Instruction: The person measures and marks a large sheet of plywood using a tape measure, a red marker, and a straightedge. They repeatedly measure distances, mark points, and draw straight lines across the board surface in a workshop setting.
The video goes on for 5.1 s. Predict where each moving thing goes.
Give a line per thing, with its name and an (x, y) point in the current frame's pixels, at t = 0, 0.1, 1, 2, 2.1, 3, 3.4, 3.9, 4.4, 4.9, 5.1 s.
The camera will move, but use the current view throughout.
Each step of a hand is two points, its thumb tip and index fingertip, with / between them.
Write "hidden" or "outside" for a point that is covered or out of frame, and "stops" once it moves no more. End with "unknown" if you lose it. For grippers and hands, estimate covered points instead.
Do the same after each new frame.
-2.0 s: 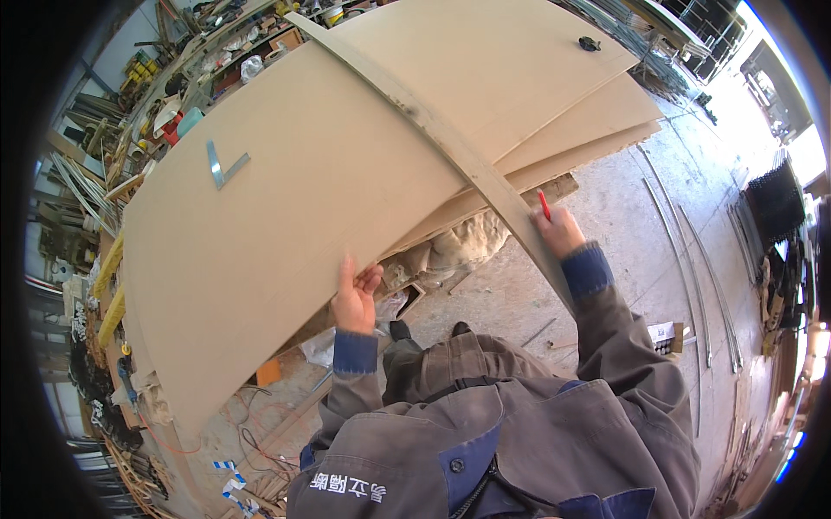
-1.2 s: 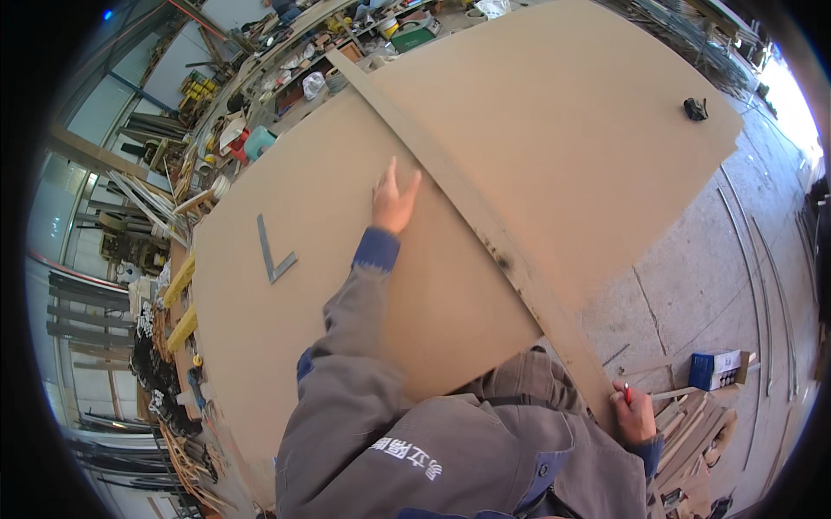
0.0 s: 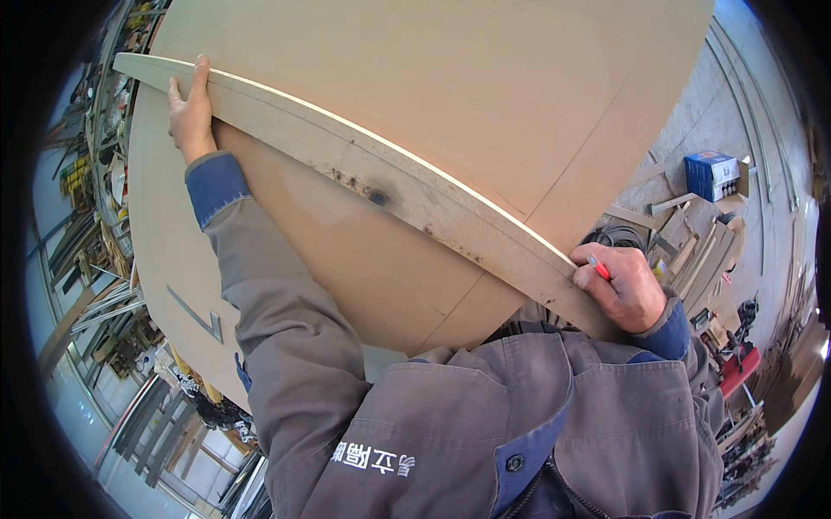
long wooden straightedge: (340, 156) (345, 155) (308, 130) (305, 129) (305, 128) (312, 127) (347, 144) (346, 151) (346, 148) (321, 125) (311, 128)
red marker: (601, 269) (607, 264) (610, 258) (613, 256) (613, 256) (615, 265) (607, 262) (604, 268) (607, 265) (613, 263) (611, 259)
left hand: (204, 61)/(174, 80) (203, 62)/(173, 80) (218, 57)/(180, 81) (220, 59)/(181, 84) (219, 58)/(182, 84) (226, 55)/(186, 79) (209, 57)/(177, 76) (205, 62)/(174, 80) (207, 59)/(176, 78) (216, 57)/(181, 78) (207, 65)/(183, 80)
right hand: (575, 276)/(572, 264) (579, 273)/(577, 262) (591, 265)/(588, 267) (593, 258)/(595, 271) (592, 258)/(596, 270) (591, 268)/(595, 275) (581, 269)/(577, 262) (579, 273)/(575, 262) (579, 268)/(576, 263) (590, 268)/(591, 272) (590, 264)/(588, 268)

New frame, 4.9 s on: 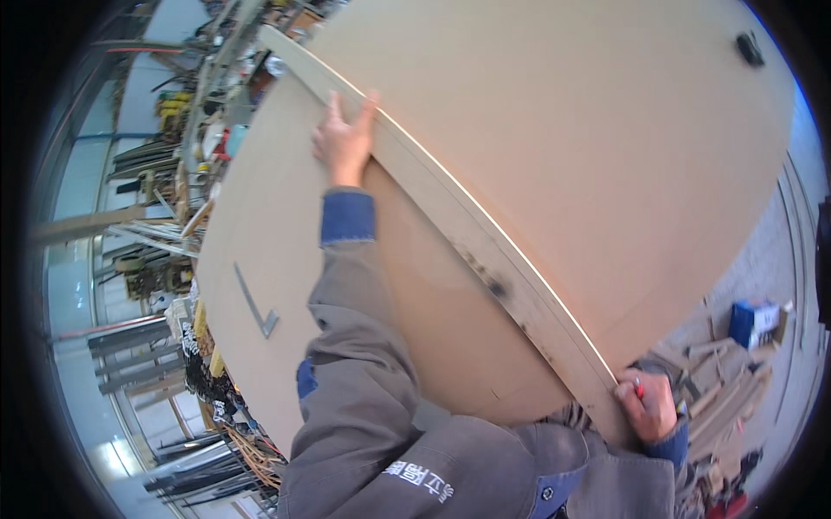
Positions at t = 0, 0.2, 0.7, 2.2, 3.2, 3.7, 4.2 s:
long wooden straightedge: (454, 211) (445, 209) (463, 190) (494, 192) (418, 316) (384, 335) (362, 357)
red marker: (639, 388) (638, 384) (600, 83) (582, 223) (575, 467) (535, 457) (485, 453)
left hand: (373, 101)/(330, 98) (362, 103)/(332, 101) (362, 106)/(338, 102) (356, 98)/(329, 95) (335, 164)/(300, 156) (313, 216)/(284, 206) (299, 254)/(275, 240)
right hand: (620, 388)/(619, 392) (620, 386)/(618, 389) (580, 80)/(567, 106) (548, 223)/(558, 225) (566, 473)/(570, 460) (523, 466)/(527, 453) (474, 462)/(478, 447)

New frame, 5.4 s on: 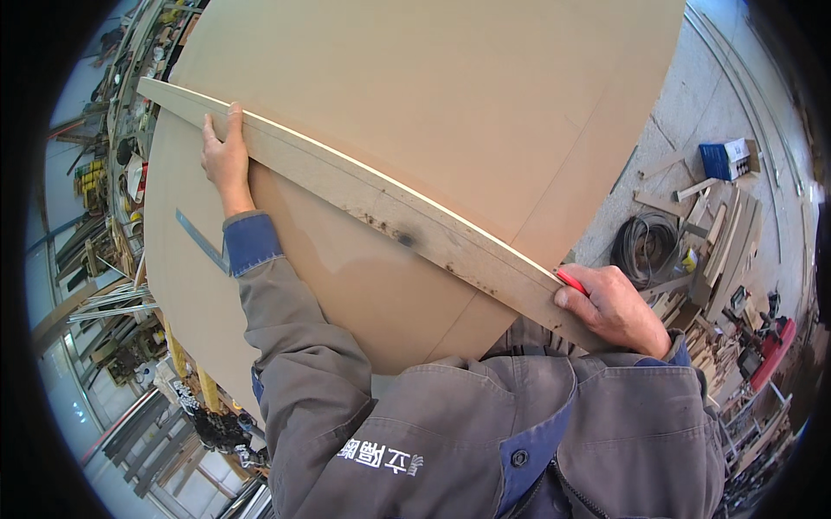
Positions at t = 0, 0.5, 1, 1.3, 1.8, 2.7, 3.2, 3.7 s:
long wooden straightedge: (370, 199) (373, 200) (375, 199) (375, 200) (373, 199) (339, 183) stops
right hand: (559, 293)/(562, 287) (560, 297)/(555, 284) (562, 294)/(557, 284) (561, 293)/(555, 284) (561, 293)/(554, 286) (569, 291)/(572, 290) (569, 292)/(577, 291) (570, 293)/(578, 292)

